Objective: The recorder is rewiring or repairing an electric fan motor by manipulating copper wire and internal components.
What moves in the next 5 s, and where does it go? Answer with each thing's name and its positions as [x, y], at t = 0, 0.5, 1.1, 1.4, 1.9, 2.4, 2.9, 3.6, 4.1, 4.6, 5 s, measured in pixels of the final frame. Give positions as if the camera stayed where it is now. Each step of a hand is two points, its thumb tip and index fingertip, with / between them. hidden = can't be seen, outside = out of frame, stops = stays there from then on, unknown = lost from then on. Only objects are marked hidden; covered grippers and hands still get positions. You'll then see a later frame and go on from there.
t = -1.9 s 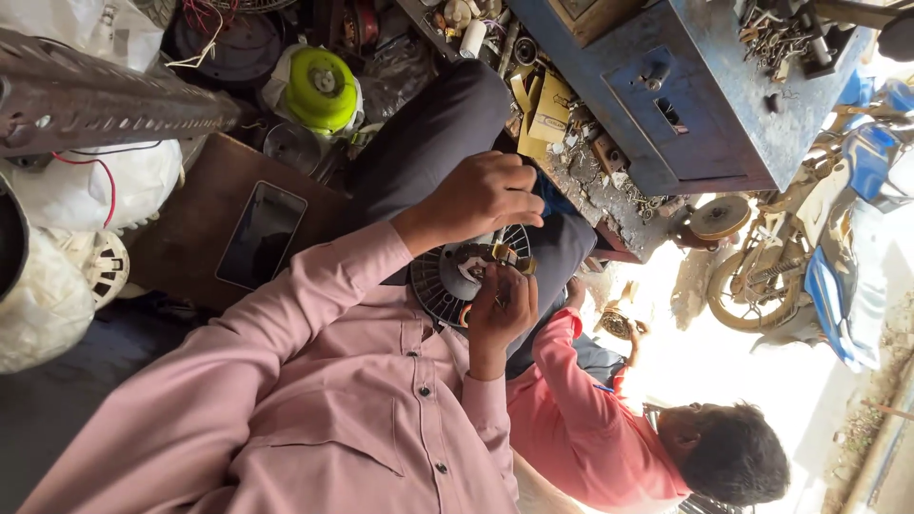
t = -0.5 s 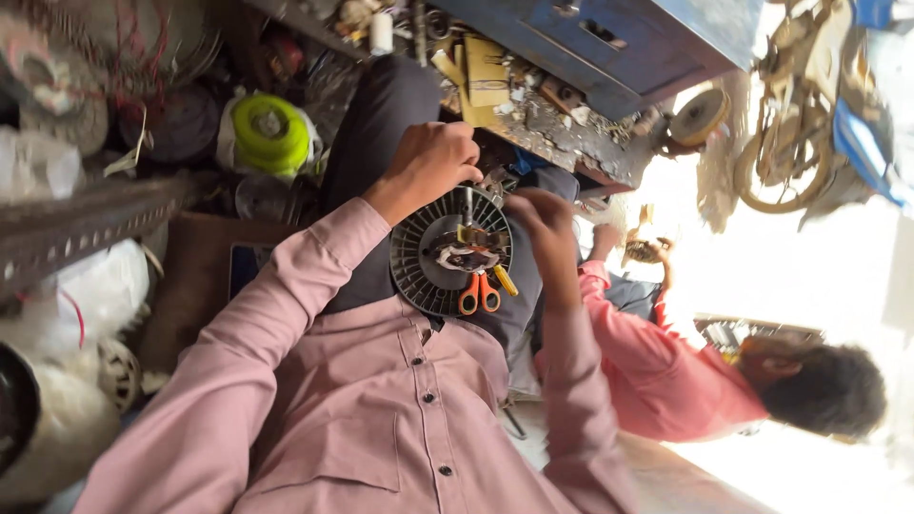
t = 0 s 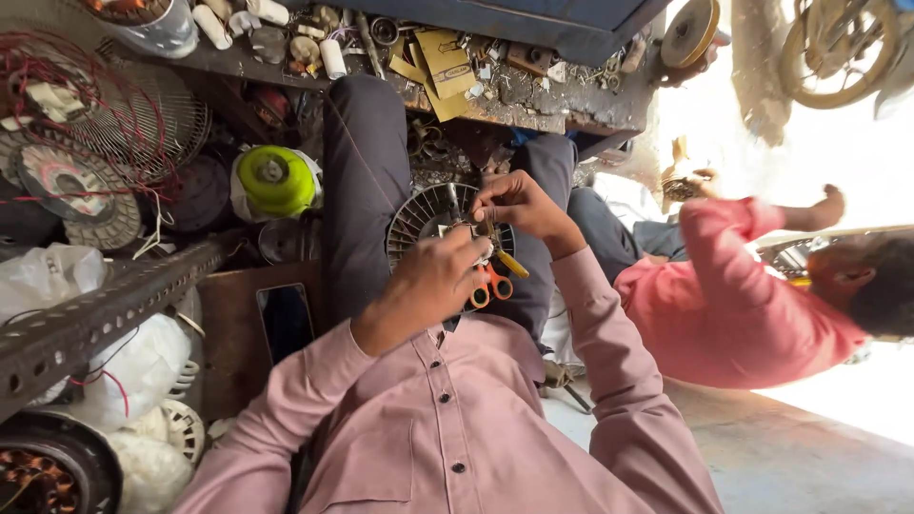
thin copper wire strand: [364, 160] [361, 186] hidden hidden hidden [354, 230] [364, 202] [377, 164] [385, 157] [393, 150] [399, 145]
left hand: [491, 280]/[489, 244] [487, 306]/[489, 247] [444, 210]/[432, 220] [451, 193]/[443, 187] [480, 190]/[451, 191] [453, 311]/[458, 285] [456, 181]/[445, 173] [499, 282]/[490, 273] [438, 267]/[431, 272] [458, 174]/[448, 174] [497, 207]/[489, 202]
right hand: [477, 217]/[474, 214] [473, 214]/[471, 211] [471, 281]/[471, 253] [519, 208]/[528, 218] [484, 205]/[481, 203] [489, 256]/[479, 244] [480, 274]/[479, 250] [486, 224]/[481, 219] [470, 289]/[465, 266] [497, 193]/[500, 191] [486, 205]/[484, 208]

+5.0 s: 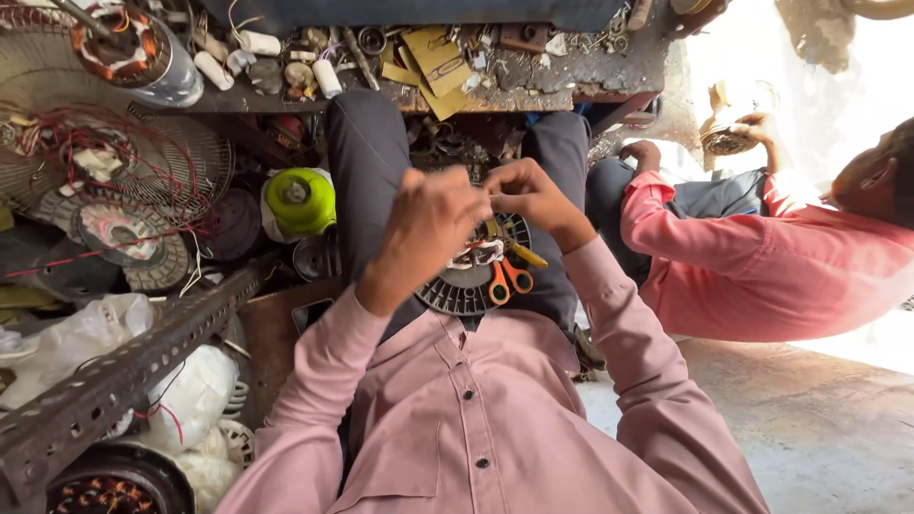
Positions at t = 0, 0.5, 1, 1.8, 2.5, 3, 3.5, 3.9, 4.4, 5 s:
thin copper wire strand: [386, 160] [362, 247] [363, 222] [365, 182] hidden hidden hidden [366, 146] [374, 141] [374, 142]
left hand: [488, 208]/[479, 204] [469, 297]/[470, 282] [440, 199]/[432, 199] [496, 251]/[491, 255] [448, 253]/[439, 257] [447, 208]/[440, 208] [452, 181]/[439, 179] [453, 193]/[438, 197] stops
right hand: [484, 204]/[483, 206] [496, 223]/[494, 221] [474, 273]/[470, 251] [487, 214]/[483, 212] [486, 269]/[478, 249] [482, 274]/[475, 248] [495, 276]/[494, 264] [480, 270]/[483, 238] [476, 268]/[478, 245] [474, 266]/[471, 249]

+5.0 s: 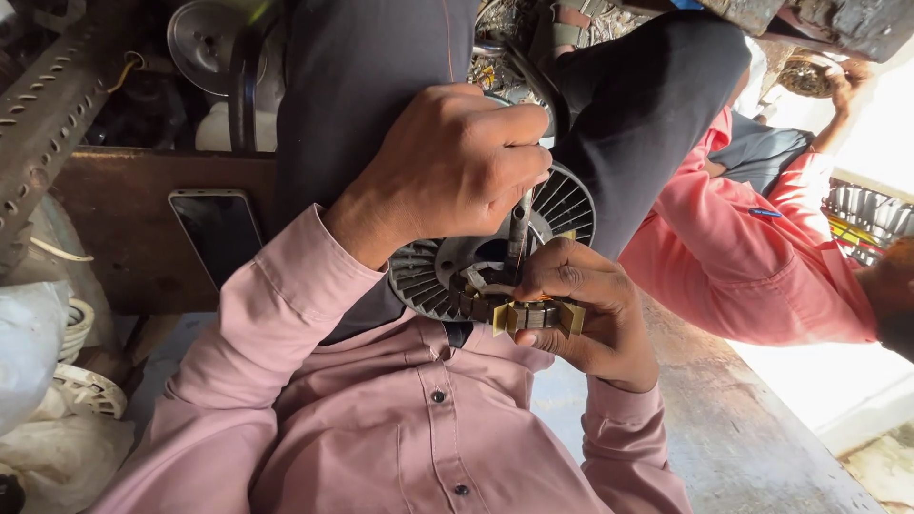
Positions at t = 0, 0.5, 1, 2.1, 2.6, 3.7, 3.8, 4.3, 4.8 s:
fan motor stator with yellow insulation: [520, 308] [520, 312] [522, 308] [538, 318] [538, 318] [521, 325] [520, 319] [515, 322] [512, 309]
thin copper wire strand: [448, 43] [446, 46] [452, 44] [460, 35] outside [441, 79] stops
orange-handled scissors: [526, 289] [526, 289] [526, 289] [526, 289] [533, 294] [534, 351] [531, 352] [533, 350] [534, 345]
left hand: [526, 168]/[502, 179] [529, 157]/[505, 178] [545, 165]/[528, 171] [562, 184]/[545, 183] [566, 183]/[560, 176] [559, 369]/[579, 352] [557, 366]/[575, 346] [557, 369]/[576, 352] [555, 355]/[560, 339]
right hand: [517, 346]/[519, 300] [521, 352]/[514, 302] [525, 343]/[538, 291] [580, 308]/[585, 302] [523, 334]/[569, 300] [521, 420]/[532, 373] [517, 419]/[529, 372] [524, 422]/[528, 373] [525, 419]/[527, 371]

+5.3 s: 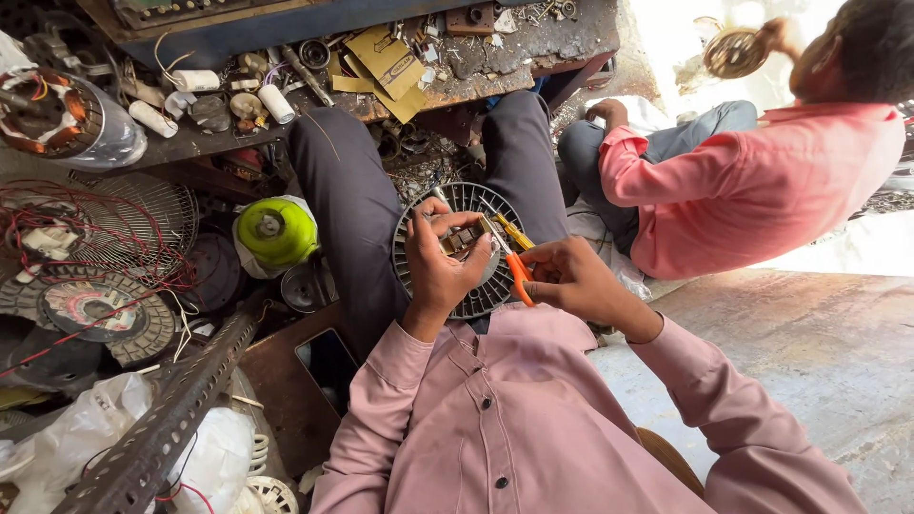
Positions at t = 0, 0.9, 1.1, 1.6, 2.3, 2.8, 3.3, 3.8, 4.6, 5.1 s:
fan motor stator with yellow insulation: [458, 238] [455, 242] [455, 240] [458, 237] [460, 238] [460, 236] [466, 234] [493, 232] [494, 227] [484, 220]
orange-handled scissors: [513, 261] [515, 267] [514, 263] [516, 255] [527, 251] [531, 245] [544, 214] [517, 266] [525, 240] [525, 240]
left hand: [486, 235]/[455, 208] [486, 237]/[445, 210] [488, 236]/[447, 211] [489, 234]/[460, 213] [492, 232]/[460, 212] [492, 233]/[459, 211] [491, 232]/[454, 203] [492, 231]/[489, 217] [490, 241]/[494, 236] [490, 230]/[488, 225]
right hand: [520, 287]/[511, 271] [517, 303]/[520, 276] [513, 300]/[519, 276] [508, 299]/[526, 279] [519, 289]/[533, 274] [525, 284]/[541, 270] [546, 256]/[543, 241] [535, 277]/[534, 254] [502, 239]/[507, 221] [489, 213]/[498, 214]

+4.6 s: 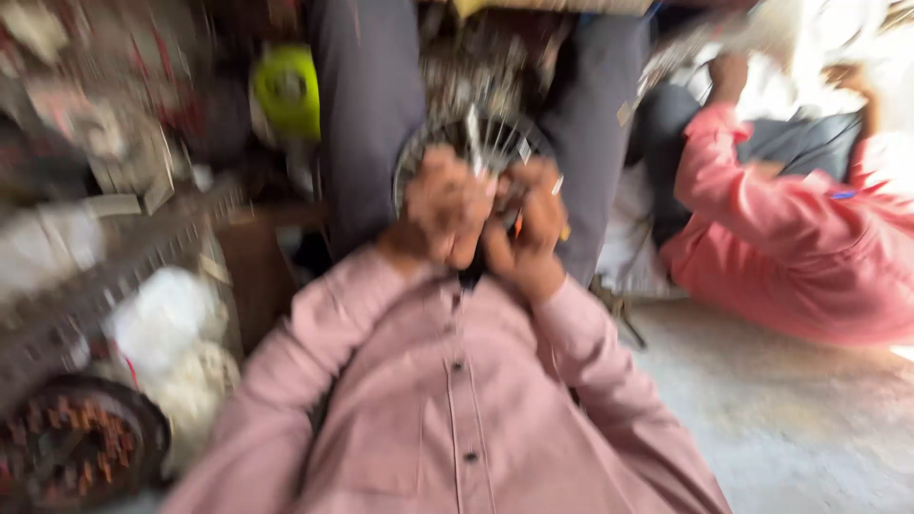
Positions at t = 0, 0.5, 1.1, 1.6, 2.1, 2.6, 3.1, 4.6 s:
fan motor stator with yellow insulation: [493, 193] [481, 167] [447, 223] [459, 223] [439, 218] [415, 226] stops
orange-handled scissors: [517, 224] [517, 224] [517, 224] [509, 259] [482, 284] [448, 268] [452, 268] [446, 286]
left hand: [477, 211]/[484, 207] [481, 199]/[483, 191] [431, 239]/[392, 184] [456, 233]/[408, 174] [446, 222]/[418, 167] [439, 225]/[403, 168] stops
right hand: [493, 212]/[505, 195] [490, 176]/[502, 180] [520, 255]/[521, 252] [502, 274]/[527, 228] [492, 305]/[498, 268] [460, 293]/[478, 264] [463, 295]/[482, 263] [459, 312]/[475, 283]

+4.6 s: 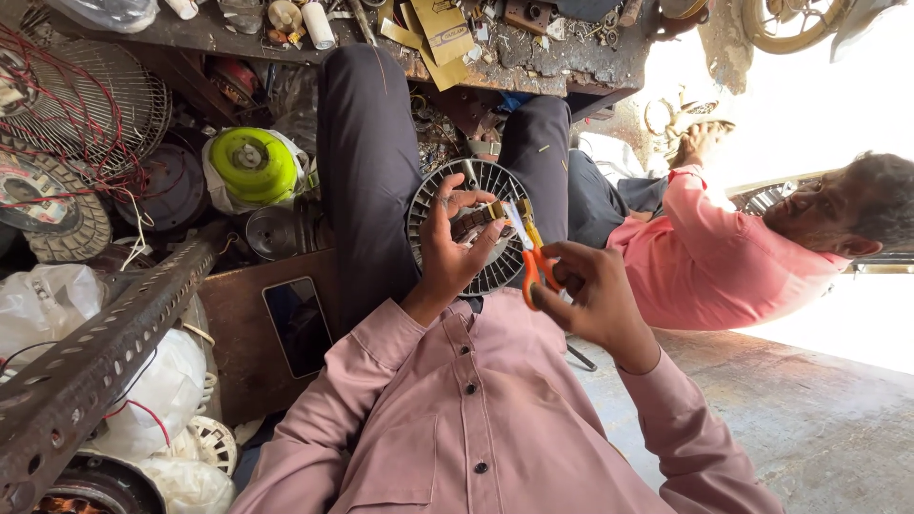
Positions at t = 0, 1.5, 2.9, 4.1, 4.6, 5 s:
fan motor stator with yellow insulation: [478, 220] [477, 224] [529, 212] [529, 210] [513, 218] [502, 223]
thin copper wire strand: [380, 70] [380, 70] [380, 70] [380, 70] [380, 70] [406, 124]
left hand: [500, 221]/[467, 174] [504, 225]/[464, 174] [522, 221]/[522, 206] [522, 235]/[523, 202] [501, 218]/[490, 165] [499, 193]/[493, 184]
right hand: [533, 287]/[537, 264] [509, 283]/[527, 256] [523, 277]/[531, 260] [532, 223]/[551, 200] [538, 238]/[558, 187] [524, 235]/[522, 206]

